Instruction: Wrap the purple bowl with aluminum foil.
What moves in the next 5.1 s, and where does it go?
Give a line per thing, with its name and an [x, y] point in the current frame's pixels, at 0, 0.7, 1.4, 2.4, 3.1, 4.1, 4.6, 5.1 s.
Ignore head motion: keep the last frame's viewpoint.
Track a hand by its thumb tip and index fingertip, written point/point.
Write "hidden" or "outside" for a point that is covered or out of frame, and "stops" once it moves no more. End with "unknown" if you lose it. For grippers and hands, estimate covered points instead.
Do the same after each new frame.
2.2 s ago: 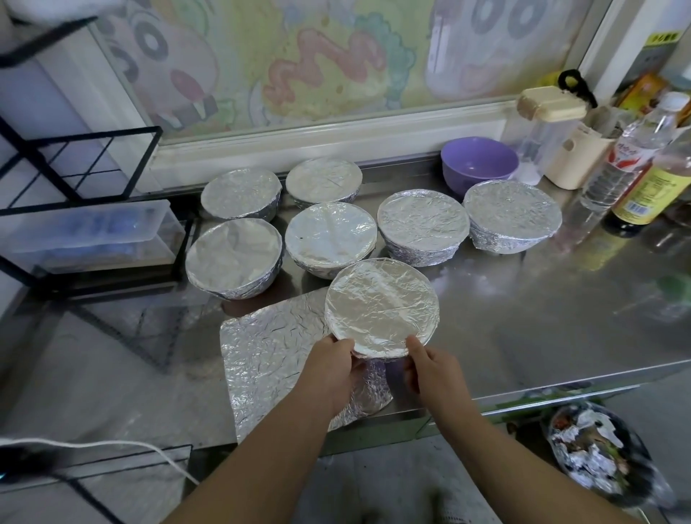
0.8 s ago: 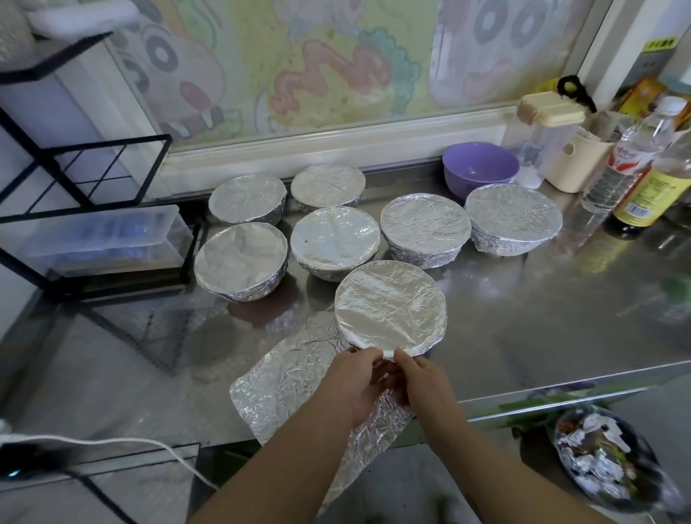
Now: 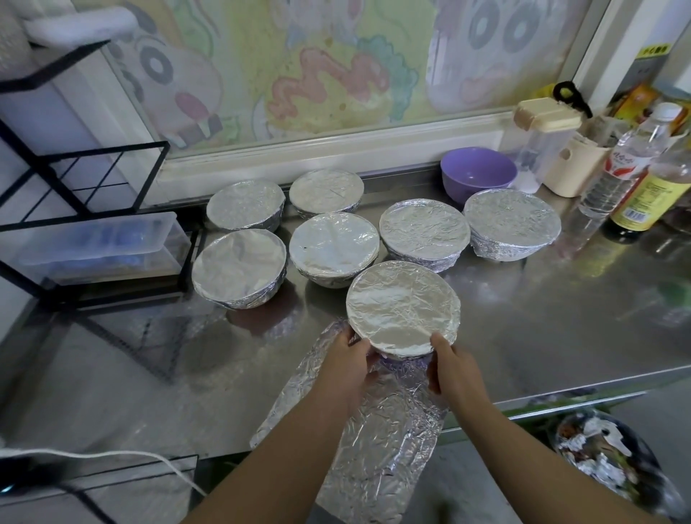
foil-covered bowl: [403, 310] [402, 313] [399, 314] [396, 311] [393, 311] [418, 194] [405, 156] [400, 186]
aluminum foil sheet: [367, 425] [359, 423] [350, 407] stops
left hand: [371, 341]/[372, 322] [364, 397]/[363, 353] [389, 373]/[396, 379] [364, 343]/[374, 359] [352, 313]/[375, 327] [380, 186]/[385, 189] [379, 150]/[384, 156] [376, 180]/[374, 187]
right hand: [434, 335]/[430, 366] [435, 350]/[426, 362] [429, 343]/[427, 363] [449, 299]/[462, 321] [389, 292]/[419, 267] [461, 159]/[450, 182] [429, 116]/[432, 148] [419, 164]/[429, 181]

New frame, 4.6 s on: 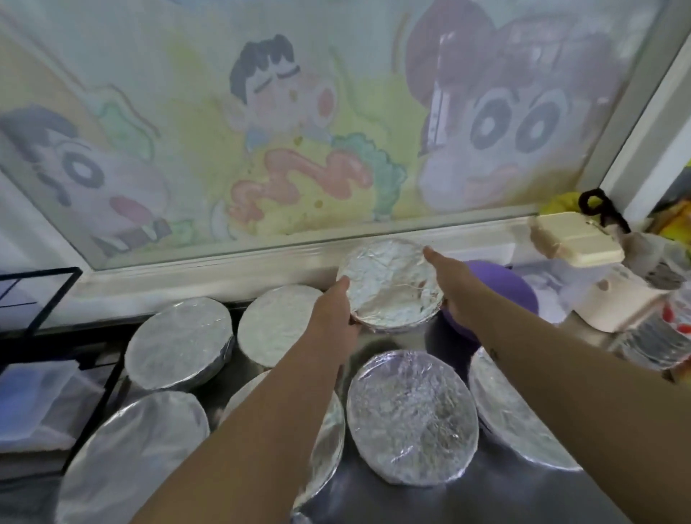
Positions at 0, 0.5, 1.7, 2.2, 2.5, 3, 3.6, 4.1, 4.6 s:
foil-covered bowl: [390, 284] [386, 312] stops
aluminum foil sheet: outside outside outside outside outside outside outside [363, 447] outside
purple plastic bowl: [501, 292] [501, 292] [472, 264] [390, 522] outside outside outside outside hidden
left hand: [352, 287]/[361, 289] [351, 317]/[352, 318] [348, 332]/[354, 332] outside outside outside outside outside outside
right hand: [421, 240]/[427, 264] [409, 288]/[424, 300] [477, 302]/[473, 308] outside outside outside outside [418, 523]/[460, 475] outside

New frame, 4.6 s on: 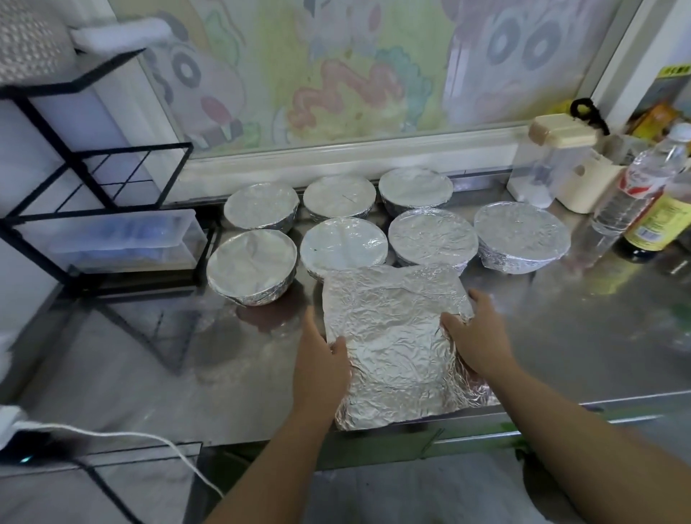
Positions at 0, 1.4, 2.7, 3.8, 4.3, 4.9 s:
aluminum foil sheet: [399, 344] [402, 366] [400, 370] [391, 371] [395, 369] [392, 359]
left hand: [341, 334]/[311, 302] [417, 416]/[382, 320] [420, 412]/[379, 319] [410, 407]/[353, 314] [341, 329]/[343, 317] [349, 343]/[333, 317]
right hand: [442, 316]/[467, 297] [391, 295]/[389, 289] [414, 289]/[407, 304] [378, 396]/[363, 301] [385, 412]/[360, 308] [374, 333]/[402, 280]

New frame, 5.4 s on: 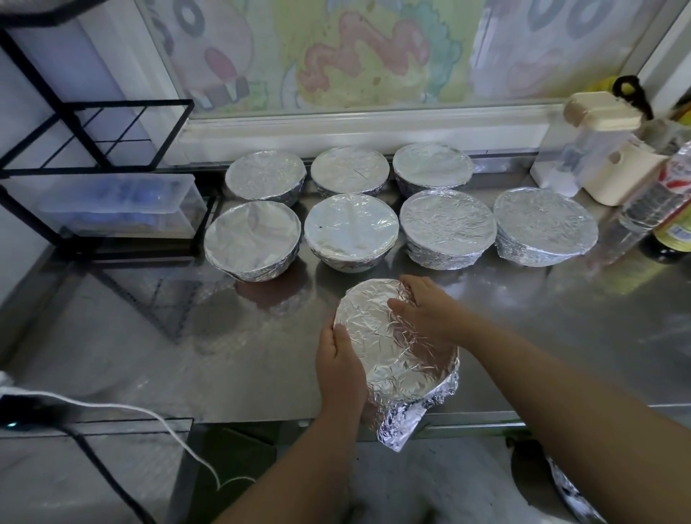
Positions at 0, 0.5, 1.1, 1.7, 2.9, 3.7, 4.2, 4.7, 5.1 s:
aluminum foil sheet: [397, 348] [392, 339] [389, 340] [400, 342] [403, 337] stops
left hand: [337, 327]/[353, 328] [343, 300]/[341, 280] [332, 326]/[336, 305] [325, 281]/[334, 269] [315, 305]/[330, 292] [353, 396]/[346, 356] [354, 367]/[354, 360] [352, 355]/[338, 363] [358, 353]/[361, 345]
right hand: [388, 306]/[401, 281] [372, 307]/[385, 256] [365, 305]/[374, 274] [392, 288]/[422, 282] [357, 366]/[389, 268] [362, 372]/[379, 278] stops

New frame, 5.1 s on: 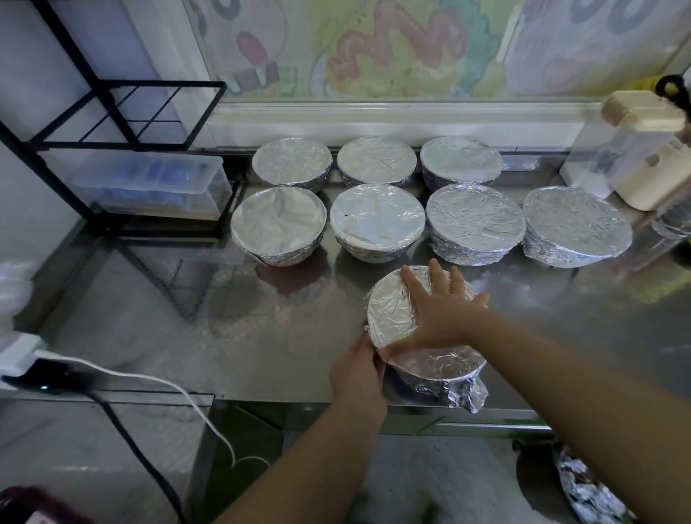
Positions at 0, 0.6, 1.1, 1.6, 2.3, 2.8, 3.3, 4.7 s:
left hand: [379, 342]/[382, 335] [365, 284]/[407, 312] [372, 262]/[407, 300] [391, 253]/[416, 299] [382, 243]/[390, 270] [366, 278]/[400, 291] [356, 258]/[380, 279] [394, 352]/[385, 350]
right hand: [382, 361]/[403, 269] [382, 360]/[406, 266] [380, 360]/[406, 265] [380, 360]/[406, 267] [369, 338]/[421, 262] [386, 352]/[404, 262] [375, 340]/[411, 258] [376, 350]/[391, 264]

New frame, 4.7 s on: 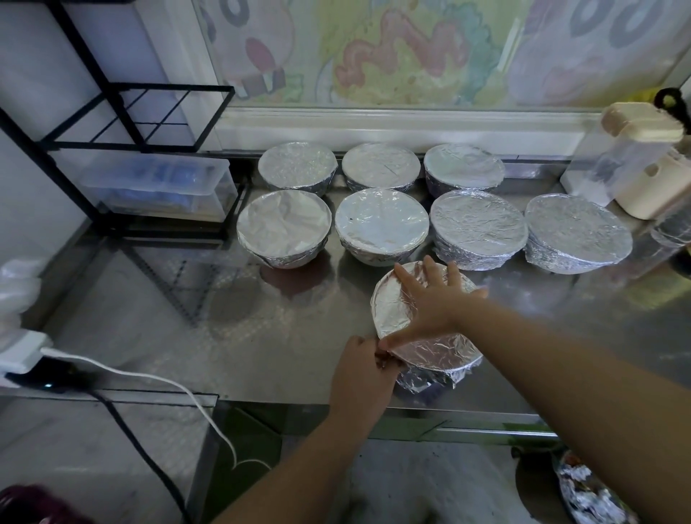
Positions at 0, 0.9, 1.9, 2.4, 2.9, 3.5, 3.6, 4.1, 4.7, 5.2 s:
left hand: [397, 355]/[388, 353] [397, 393]/[419, 363] [386, 349]/[380, 320] [386, 343]/[381, 348] [399, 391]/[401, 339] [367, 336]/[382, 335] [373, 314]/[381, 304] [358, 281]/[388, 290] [363, 253]/[393, 273] [365, 326]/[377, 302]
right hand: [381, 352]/[395, 268] [381, 352]/[394, 268] [377, 337]/[398, 256] [376, 335]/[400, 257] [376, 333]/[399, 255] [372, 326]/[407, 255] [372, 327]/[407, 254] [370, 331]/[408, 257] [367, 321]/[418, 258] [374, 341]/[387, 256]

